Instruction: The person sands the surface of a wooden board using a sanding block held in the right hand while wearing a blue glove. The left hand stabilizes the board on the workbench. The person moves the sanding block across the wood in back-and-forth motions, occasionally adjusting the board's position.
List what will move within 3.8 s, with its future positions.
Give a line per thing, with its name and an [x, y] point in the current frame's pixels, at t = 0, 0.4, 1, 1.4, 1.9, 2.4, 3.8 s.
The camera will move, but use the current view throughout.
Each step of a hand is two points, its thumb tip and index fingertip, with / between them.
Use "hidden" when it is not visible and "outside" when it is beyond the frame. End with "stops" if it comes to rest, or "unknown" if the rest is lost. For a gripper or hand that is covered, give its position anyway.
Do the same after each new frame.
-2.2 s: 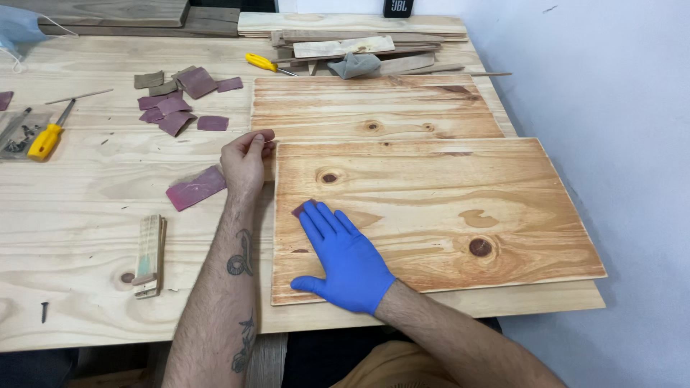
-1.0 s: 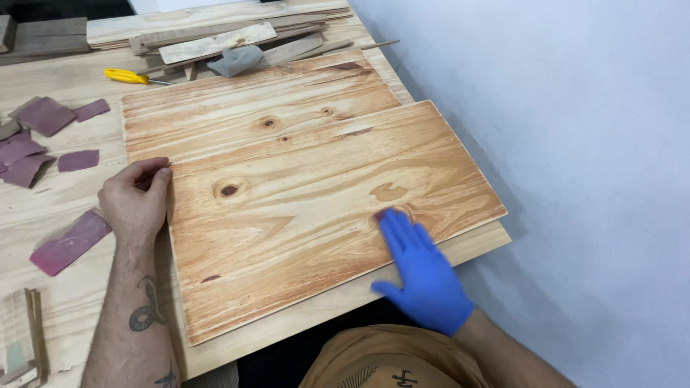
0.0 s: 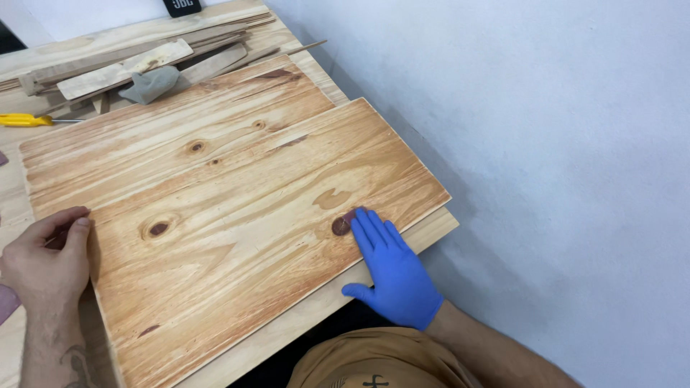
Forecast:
small maroon sandpaper piece: [351, 217] [357, 176] [325, 199] [346, 152] [342, 114] [360, 158] [108, 290]
pine board with two large dark knots: [272, 224] [258, 220] [258, 220] [258, 220] [258, 220] [258, 220] [271, 216]
left hand: [81, 217]/[80, 209] [78, 254]/[90, 228] [219, 313]/[227, 295] [220, 306]/[227, 294] [171, 305]/[181, 293] outside [151, 341]/[78, 304]
right hand: [341, 274]/[356, 206] [344, 222]/[367, 172] [321, 263]/[328, 197] [332, 197]/[349, 150] [324, 155]/[339, 115] [357, 228]/[342, 172] [143, 347]/[107, 280]

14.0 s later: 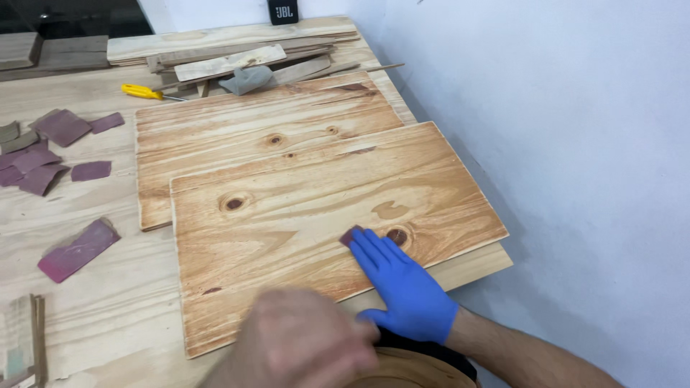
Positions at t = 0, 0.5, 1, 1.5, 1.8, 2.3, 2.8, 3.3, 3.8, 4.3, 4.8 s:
small maroon sandpaper piece: [350, 236] [366, 139] [202, 200] [216, 248] [256, 263] [365, 228] [446, 227] [442, 221] [417, 223] [403, 237] [411, 232]
pine board with two large dark knots: [332, 221] [343, 219] [347, 217] [344, 217] [343, 216] [335, 223] [326, 226] stops
right hand: [354, 313]/[348, 233] [341, 180]/[363, 141] [211, 277]/[199, 213] [242, 336]/[217, 260] [280, 344]/[262, 257] [355, 310]/[352, 236] [404, 282]/[434, 226] [401, 276]/[429, 220] [386, 278]/[415, 219] [379, 294]/[409, 229] [385, 284]/[418, 222]

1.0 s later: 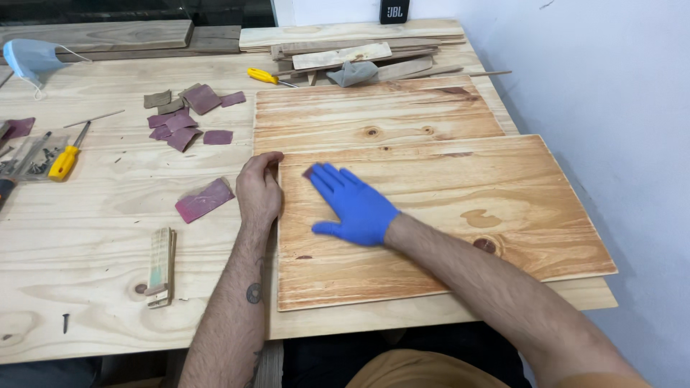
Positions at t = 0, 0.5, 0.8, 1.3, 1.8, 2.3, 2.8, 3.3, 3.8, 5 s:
small maroon sandpaper piece: [310, 171] [319, 215] [349, 236] [456, 226] [546, 243] [541, 235] [512, 232] [495, 243] [505, 240] [512, 245]
pine board with two large dark knots: [431, 213] [429, 213] [428, 212] [418, 218] [407, 219] [400, 217] stops
left hand: [265, 169]/[281, 155] [275, 167]/[283, 156] [281, 166]/[281, 155] [281, 169]/[283, 159] [283, 169]/[278, 160] [278, 168]/[275, 159] [277, 166]/[273, 158] [279, 166]/[274, 159] [288, 170]/[277, 160] [285, 172]/[275, 160]
right hand: [308, 240]/[305, 183] [330, 297]/[316, 226] [360, 314]/[353, 232] [432, 303]/[441, 231] [487, 289]/[532, 239] [483, 283]/[525, 232] [468, 281]/[510, 227] [459, 294]/[503, 236] [466, 286]/[514, 232] [468, 285]/[516, 237]

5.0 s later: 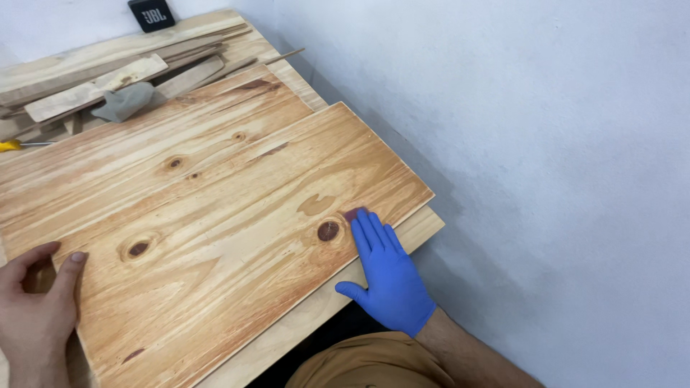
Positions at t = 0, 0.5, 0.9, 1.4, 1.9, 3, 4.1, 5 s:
small maroon sandpaper piece: [354, 216] [381, 182] [380, 146] [368, 136] [357, 135] [327, 151] [258, 246] [301, 126]
pine board with two large dark knots: [259, 232] [255, 231] [257, 232] [265, 231] [268, 230] [274, 229] [279, 226] [281, 229]
right hand: [335, 273]/[354, 207] [356, 223]/[385, 174] [351, 189]/[374, 148] [344, 186]/[358, 140] [334, 190]/[343, 141] [314, 213]/[309, 156] [277, 308]/[246, 233] [282, 185]/[277, 140]

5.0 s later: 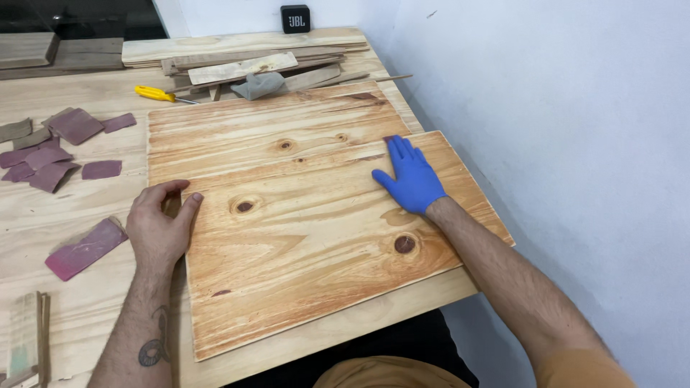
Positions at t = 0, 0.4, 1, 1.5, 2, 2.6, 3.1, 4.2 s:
small maroon sandpaper piece: [389, 140] [310, 228] [329, 224] [449, 214] [457, 265] [385, 239] [389, 251] [389, 247]
pine board with two large dark knots: [341, 227] [342, 225] [340, 223] [336, 247] [346, 285] [345, 266] stops
pine board with small knots and dark corner streak: [278, 135] [278, 135] [278, 135] [278, 135] [278, 135] [278, 135] [289, 138] [309, 193]
left hand: [195, 194]/[185, 185] [198, 194]/[183, 181] [197, 201]/[187, 187] [316, 353]/[278, 282] outside/[277, 336] [281, 325]/[258, 275] [197, 209]/[158, 194] [257, 309]/[220, 260]
right hand: [366, 186]/[373, 146] [334, 297]/[305, 239] [351, 305]/[318, 242] [441, 271]/[447, 213] [452, 345]/[457, 266] [408, 302]/[391, 234] [407, 162]/[416, 150] [405, 303]/[399, 243]

